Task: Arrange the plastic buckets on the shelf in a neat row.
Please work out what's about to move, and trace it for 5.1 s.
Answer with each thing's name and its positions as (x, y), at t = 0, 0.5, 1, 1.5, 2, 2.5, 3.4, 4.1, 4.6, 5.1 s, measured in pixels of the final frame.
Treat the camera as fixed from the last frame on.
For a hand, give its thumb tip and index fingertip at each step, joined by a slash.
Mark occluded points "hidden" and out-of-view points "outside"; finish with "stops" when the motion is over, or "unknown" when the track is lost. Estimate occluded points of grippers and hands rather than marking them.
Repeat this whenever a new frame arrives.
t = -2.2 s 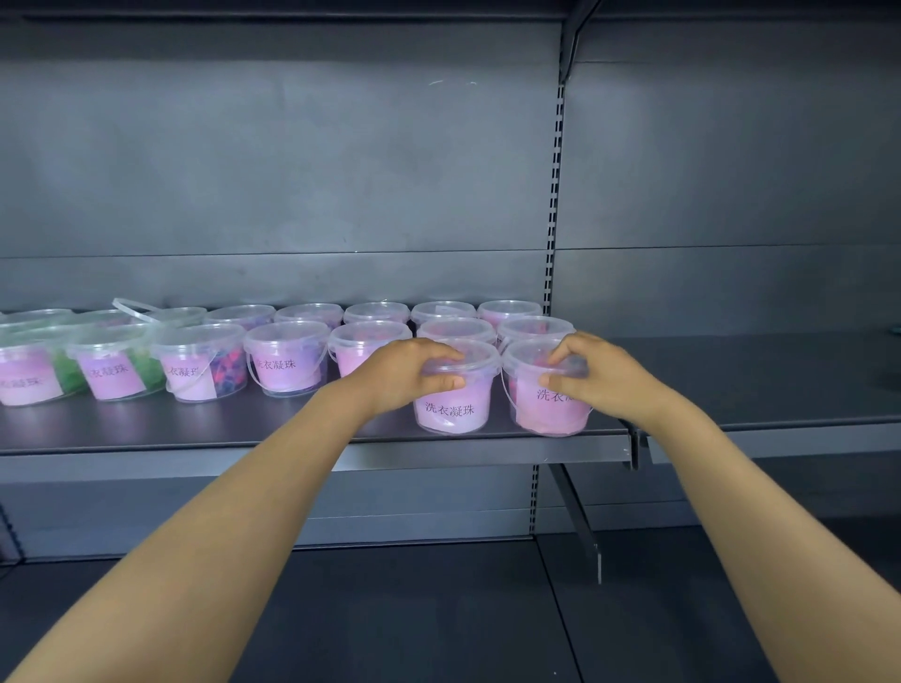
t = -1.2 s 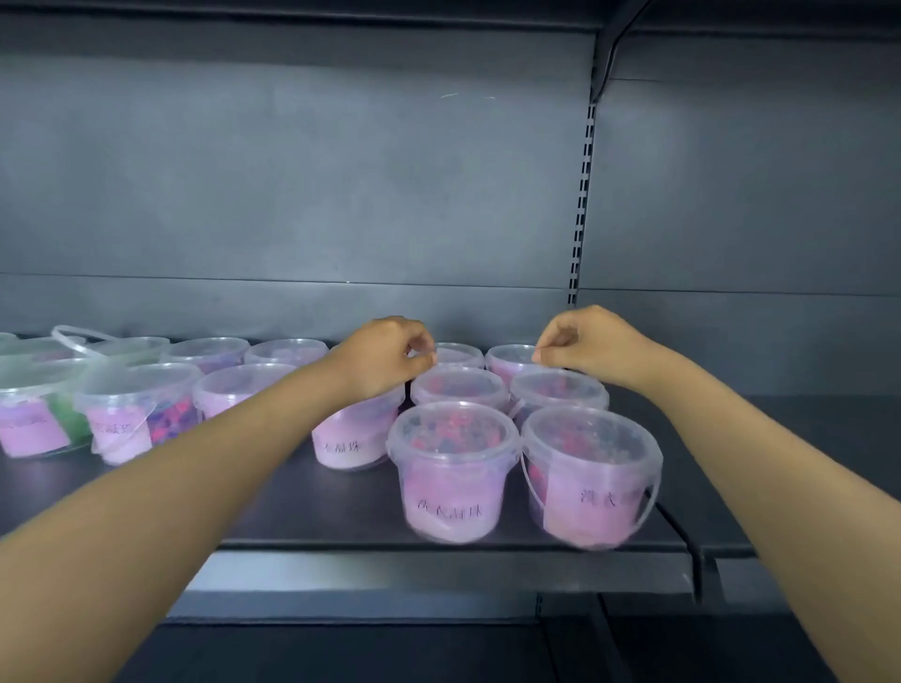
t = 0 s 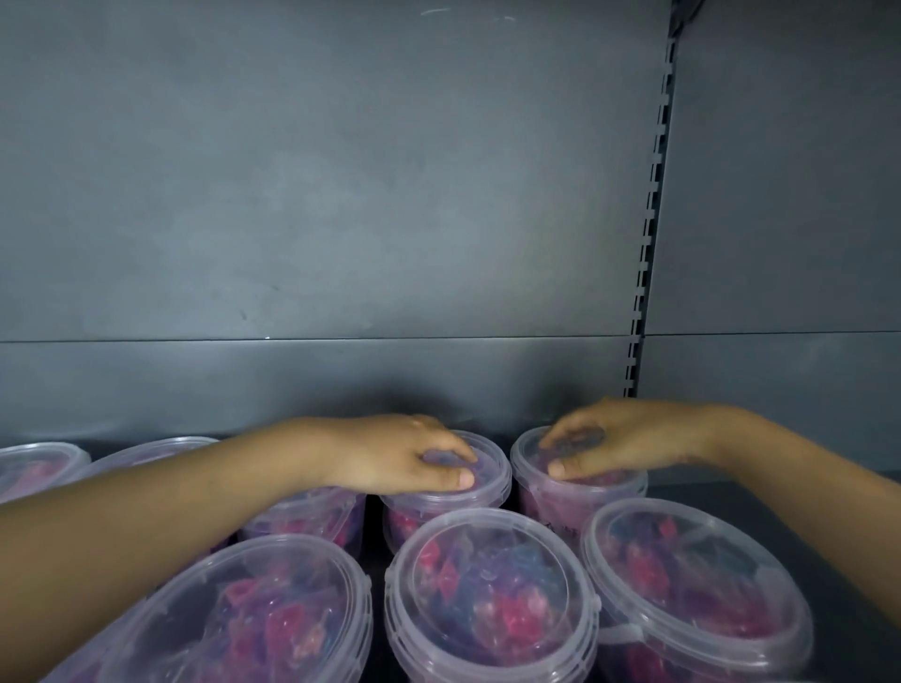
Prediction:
clear bucket of pink and blue pods: (445, 486) (444, 487) (443, 487) (446, 488) (445, 480) (448, 478) (468, 475) (453, 471) stops
clear bucket of pink and blue pods: (490, 603) (490, 603) (490, 603) (490, 603) (490, 603) (490, 603) (490, 603) (506, 618) (525, 652) (515, 632)
clear bucket of pink and blue pods: (693, 594) (693, 594) (693, 594) (693, 594) (693, 594) (693, 594) (693, 594) (706, 617) (727, 634) (737, 642)
left hand: (475, 474)/(487, 457) (477, 495)/(494, 468) (511, 487)/(491, 458) (516, 476)/(487, 448) (482, 499)/(495, 464) (473, 493)/(488, 461) (491, 510)/(487, 467) outside/(565, 605) outside/(584, 638) outside/(575, 597)
right hand: (546, 477)/(531, 452) (549, 482)/(528, 454) (540, 477)/(528, 453) (528, 471)/(534, 453) (542, 488)/(529, 447) (578, 500)/(542, 462) (585, 515)/(551, 473) (688, 651)/(627, 550) outside/(643, 557) (713, 651)/(620, 553)

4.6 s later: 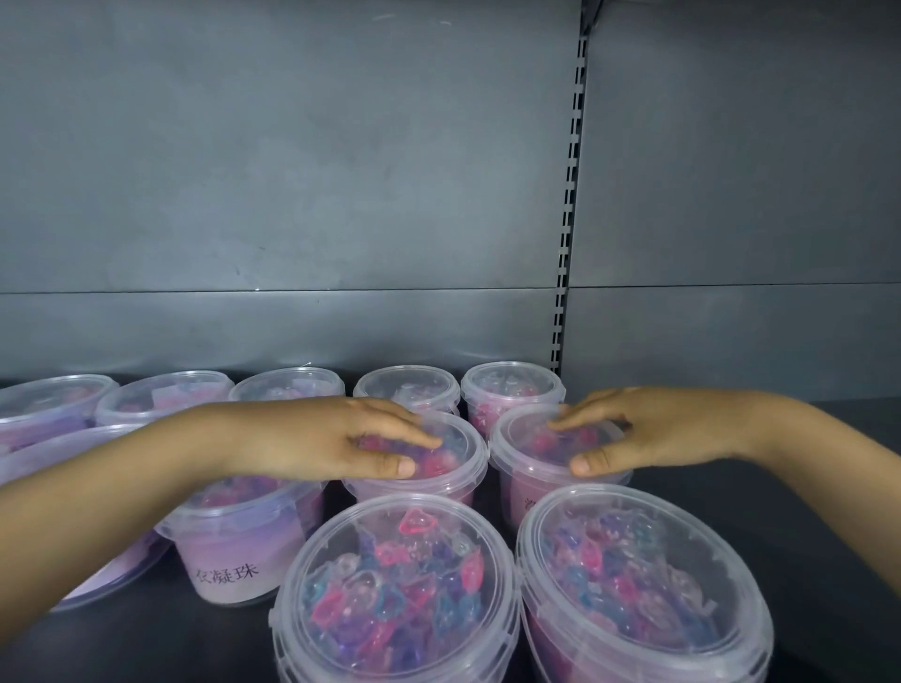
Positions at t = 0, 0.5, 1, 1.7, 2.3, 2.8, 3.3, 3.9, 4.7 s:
clear bucket of pink and blue pods: (420, 459) (421, 458) (424, 456) (388, 532) (388, 532) hidden hidden hidden hidden
clear bucket of pink and blue pods: (558, 458) (558, 457) (545, 462) outside hidden hidden hidden hidden hidden
left hand: (421, 479)/(461, 457) (442, 469)/(467, 445) (441, 473)/(460, 444) outside/(120, 558) unknown
right hand: (570, 480)/(532, 435) (545, 466)/(514, 431) (521, 473)/(515, 455) outside/(478, 576) unknown

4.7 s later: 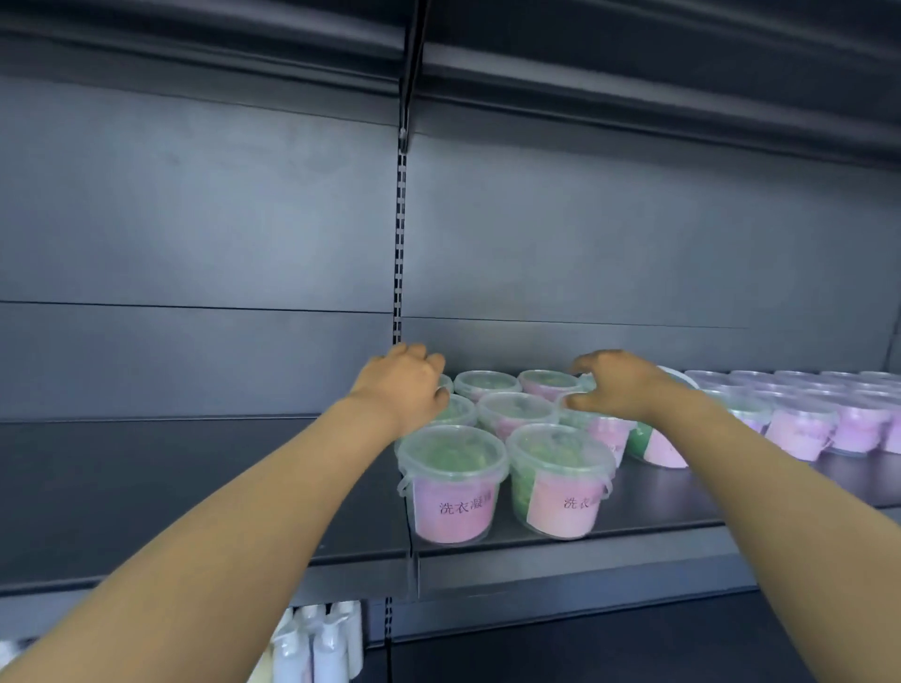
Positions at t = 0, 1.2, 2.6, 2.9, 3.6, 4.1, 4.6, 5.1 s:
clear bucket of green pods: (549, 383) (566, 383) (570, 378) (566, 380) (558, 385) stops
left hand: (446, 380)/(431, 367) (571, 369)/(563, 367) (572, 378)/(571, 380) (574, 382)/(568, 380) (563, 389)/(569, 379) (560, 392)/(564, 384) (588, 403)/(578, 384) (585, 400)/(577, 382)
right hand: (560, 397)/(567, 370) (609, 380)/(596, 365) (617, 393)/(593, 383) (598, 389)/(597, 384) (611, 395)/(598, 385) (626, 396)/(604, 387) stops

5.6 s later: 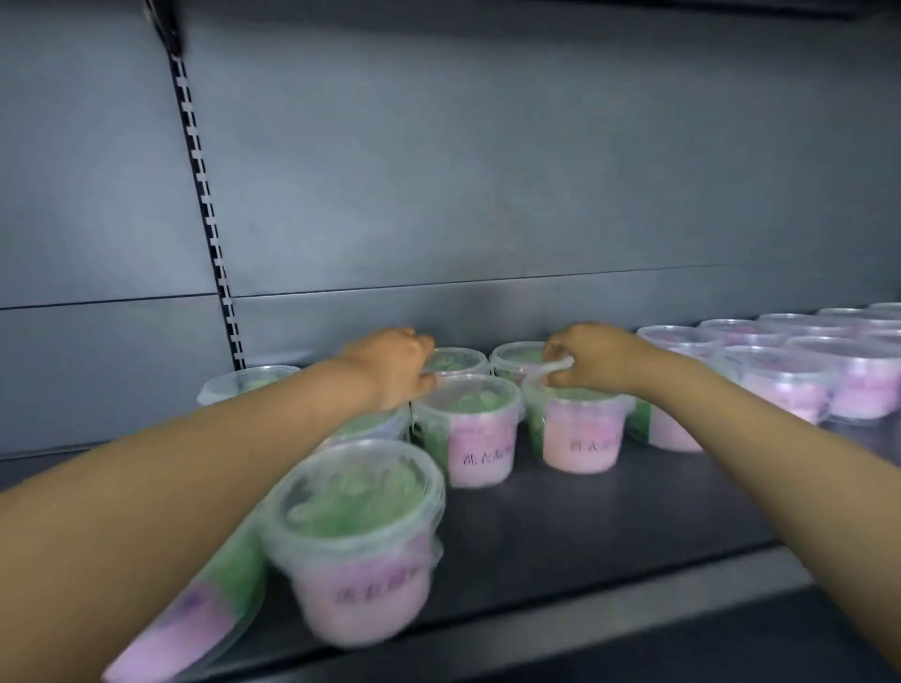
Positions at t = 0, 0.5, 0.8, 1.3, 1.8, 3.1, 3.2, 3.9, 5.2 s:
left hand: (439, 374)/(423, 358) (448, 487)/(438, 431) (516, 601)/(479, 528) (665, 557)/(591, 486) (524, 416)/(484, 400) (509, 424)/(490, 397) (521, 430)/(501, 399) outside (710, 328)/(677, 321)
right hand: (541, 377)/(539, 356) (616, 585)/(604, 483) (761, 634)/(719, 512) outside/(880, 487) (612, 436)/(596, 386) (647, 439)/(633, 402) (672, 453)/(656, 410) outside (796, 333)/(777, 322)

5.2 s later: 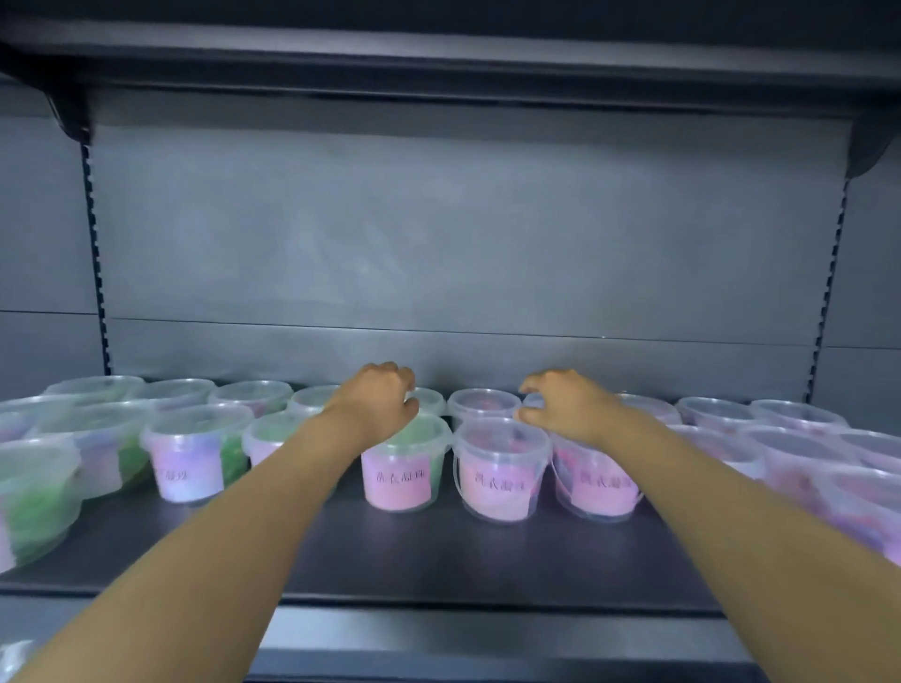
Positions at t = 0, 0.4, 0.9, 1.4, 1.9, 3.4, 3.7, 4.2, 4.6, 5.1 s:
clear bucket of green pods: (420, 403) (413, 403) (416, 406) (401, 408) (403, 406) (404, 408) (408, 407) stops
left hand: (413, 393)/(407, 383) (424, 402)/(414, 390) (442, 405)/(416, 404) (432, 400)/(419, 398) (432, 404)/(430, 399) (416, 415)/(431, 407) (433, 402)/(435, 401) (415, 415)/(428, 410) (424, 413)/(429, 411) (424, 407)/(422, 399)
right hand: (517, 412)/(525, 399) (484, 412)/(484, 395) (467, 412)/(474, 409) (468, 411)/(474, 413) (466, 408)/(473, 414) (466, 411)/(476, 413) (465, 410)/(472, 414) (467, 411)/(471, 414) (477, 415)/(477, 408) (470, 417)/(472, 406)

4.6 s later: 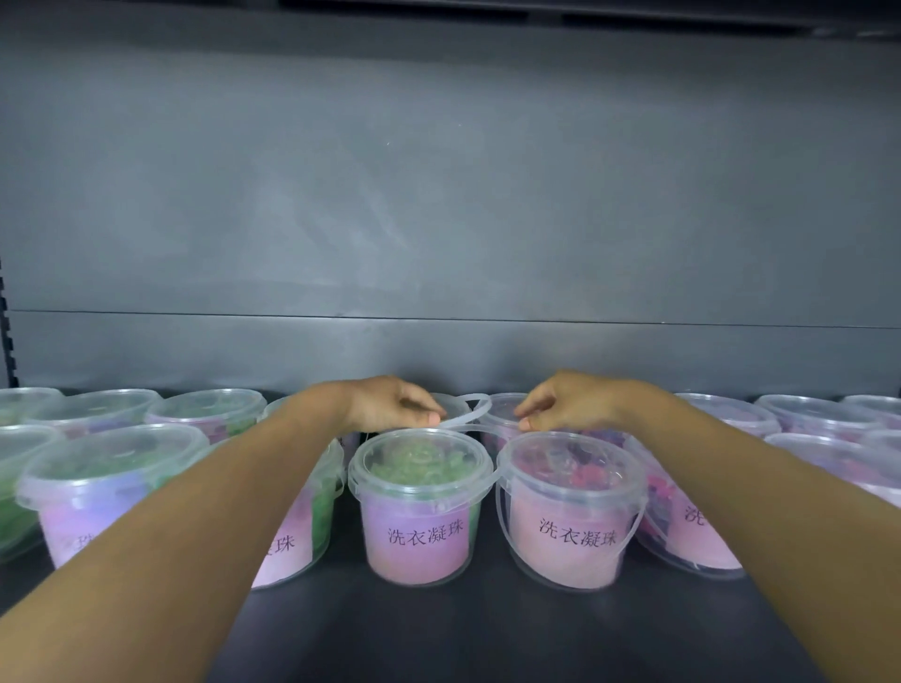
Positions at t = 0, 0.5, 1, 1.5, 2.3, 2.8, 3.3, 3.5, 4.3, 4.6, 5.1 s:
clear bucket of pink and blue pods: (725, 414) (725, 414) (725, 414) (725, 414) (725, 414) (725, 414) (725, 414) (727, 419) (735, 421) stops
left hand: (449, 427)/(453, 424) (451, 420)/(443, 407) (453, 461)/(443, 423) (451, 463)/(427, 437) outside (824, 442)/(745, 424) (679, 390)/(642, 387) (661, 404)/(640, 406) (681, 405)/(641, 411) (660, 431)/(644, 414) (669, 426)/(652, 415)
right hand: (517, 427)/(513, 417) (514, 431)/(511, 415) (512, 443)/(511, 427) (604, 512)/(584, 452) outside outside (766, 408)/(738, 391) (738, 416)/(703, 395) (733, 421)/(716, 417) (706, 415)/(757, 416) (708, 414)/(752, 417)

